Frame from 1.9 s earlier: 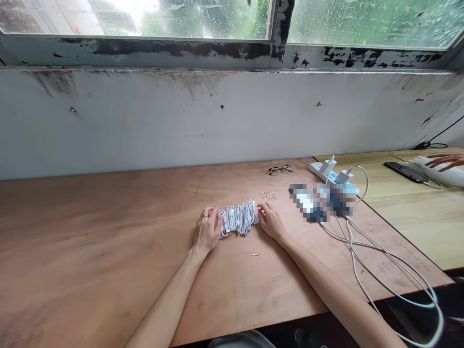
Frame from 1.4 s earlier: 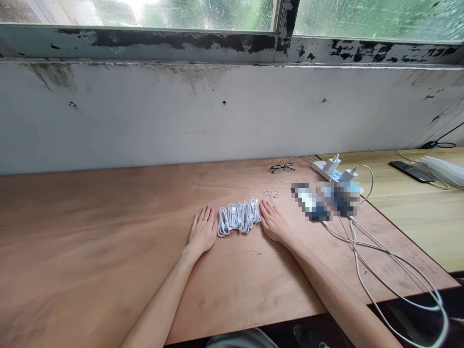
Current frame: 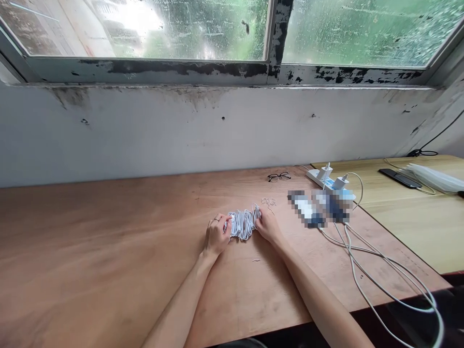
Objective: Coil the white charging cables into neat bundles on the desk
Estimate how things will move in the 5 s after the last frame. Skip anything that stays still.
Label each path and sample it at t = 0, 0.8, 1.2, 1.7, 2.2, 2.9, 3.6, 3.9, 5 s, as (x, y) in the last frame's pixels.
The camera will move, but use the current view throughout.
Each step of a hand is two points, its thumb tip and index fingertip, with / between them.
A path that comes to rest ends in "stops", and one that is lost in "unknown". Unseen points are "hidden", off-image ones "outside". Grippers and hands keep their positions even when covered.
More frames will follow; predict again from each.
white charging cable: (255, 217) (242, 218) (241, 222) (242, 222) (242, 224) (239, 223) (240, 224) (240, 225) (241, 220)
left hand: (229, 221)/(233, 220) (246, 225)/(244, 212) (244, 220)/(245, 218) (241, 220)/(241, 215) (242, 221)/(243, 218) (240, 221)/(236, 217) (240, 218)/(238, 222) (242, 221)/(237, 224) (237, 221)/(241, 215)
right hand: (260, 219)/(255, 217) (244, 226)/(241, 213) (245, 221)/(243, 218) (250, 216)/(251, 220) (247, 220)/(246, 222) (246, 224)/(247, 223) (244, 227)/(245, 224) (243, 228)/(246, 225) (248, 220)/(249, 218)

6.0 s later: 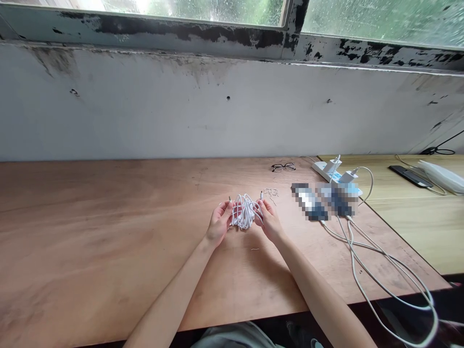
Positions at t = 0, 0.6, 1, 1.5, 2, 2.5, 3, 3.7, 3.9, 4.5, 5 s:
white charging cable: (244, 210) (243, 207) (245, 199) (241, 203) (237, 195) (244, 197) (245, 199) (253, 205) (252, 210) (247, 195) (238, 195)
left hand: (234, 205)/(236, 205) (230, 205)/(235, 203) (228, 201)/(229, 199) (232, 204)/(233, 200) (225, 201)/(225, 198) (215, 196)/(215, 194) (200, 190)/(202, 190) (243, 213)/(243, 213) (247, 217)/(247, 216) (212, 194)/(213, 195) (183, 187)/(185, 182)
right hand: (258, 200)/(258, 207) (258, 200)/(259, 204) (267, 196)/(264, 200) (248, 210)/(248, 218) (250, 210)/(250, 217) (271, 195)/(267, 198) (290, 188)/(284, 185) (268, 198)/(261, 195) (263, 202)/(254, 198) (283, 190)/(281, 192) (294, 187)/(290, 190)

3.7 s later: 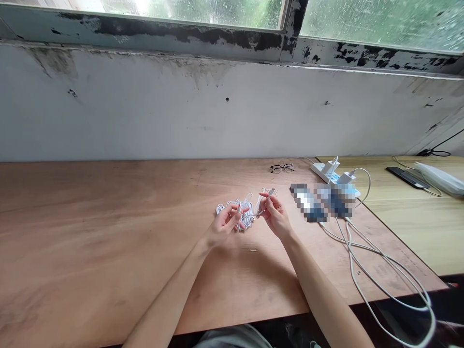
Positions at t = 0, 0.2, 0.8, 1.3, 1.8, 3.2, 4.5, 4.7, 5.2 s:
white charging cable: (252, 206) (250, 211) (246, 197) (237, 196) (239, 196) (241, 187) stops
left hand: (242, 215)/(242, 215) (246, 218)/(246, 217) (210, 195)/(212, 196) (182, 188)/(183, 183) (188, 190)/(191, 187) (228, 210)/(232, 209) (226, 211)/(232, 209) (223, 208)/(226, 207) (219, 206)/(220, 206)
right hand: (267, 199)/(259, 196) (262, 203)/(253, 199) (282, 191)/(280, 193) (292, 188)/(289, 191) (295, 187)/(292, 193) (269, 204)/(266, 208) (266, 207)/(264, 210) (273, 202)/(271, 203) (275, 196)/(272, 196)

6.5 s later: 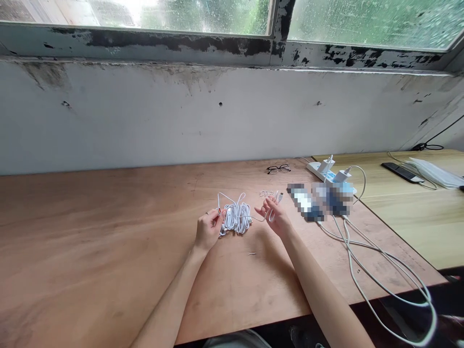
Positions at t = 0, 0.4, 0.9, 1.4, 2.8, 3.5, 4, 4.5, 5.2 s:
white charging cable: (242, 198) (241, 202) (245, 198) (246, 198) (249, 215) (251, 216) (251, 218) (250, 218) (247, 223)
left hand: (225, 214)/(228, 217) (225, 214)/(228, 218) (222, 213)/(225, 210) (205, 206)/(212, 205) (233, 217)/(237, 216) (244, 224)/(242, 218) (251, 226)/(248, 220) (250, 229)/(253, 220) (253, 231)/(253, 239)
right hand: (266, 199)/(266, 202) (249, 221)/(253, 221) (261, 200)/(266, 211) (279, 194)/(280, 202) (248, 214)/(242, 211) (247, 210)/(246, 215) (244, 213)/(245, 215) unknown

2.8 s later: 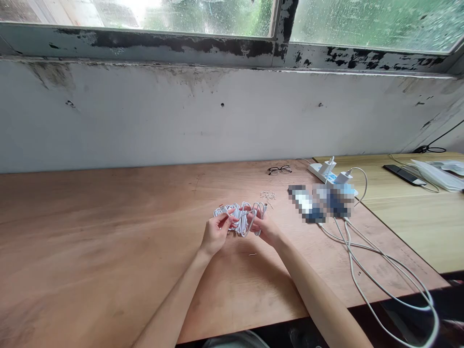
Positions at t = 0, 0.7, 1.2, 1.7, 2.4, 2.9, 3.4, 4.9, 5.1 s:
small white twist tie: (270, 204) (270, 204) (270, 204) (270, 204) (270, 204) (270, 203) (273, 205) (243, 227) (243, 230)
left hand: (234, 217)/(238, 216) (244, 224)/(243, 218) (252, 226)/(249, 221) (251, 229)/(254, 221) (253, 231)/(254, 239) (243, 223)/(245, 233) (242, 223)/(243, 234) (240, 214)/(240, 231) (240, 216)/(240, 233)

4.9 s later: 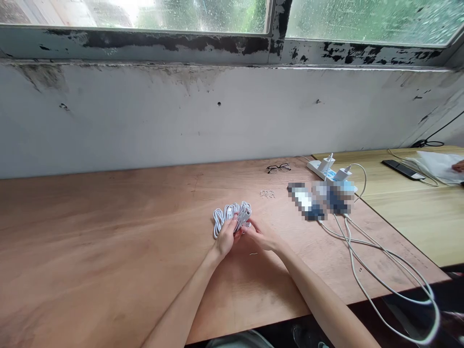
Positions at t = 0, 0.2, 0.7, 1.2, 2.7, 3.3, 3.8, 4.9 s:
small white twist tie: (243, 227) (243, 230) (242, 223) (241, 221) (245, 217) (244, 219) (246, 221) (244, 217)
right hand: (241, 228)/(235, 222) (242, 229)/(239, 228) (242, 223)/(238, 219) (240, 222)/(239, 223) (247, 218)/(246, 227) (245, 221)/(241, 224) (246, 222)/(246, 229) (244, 218)/(244, 224)

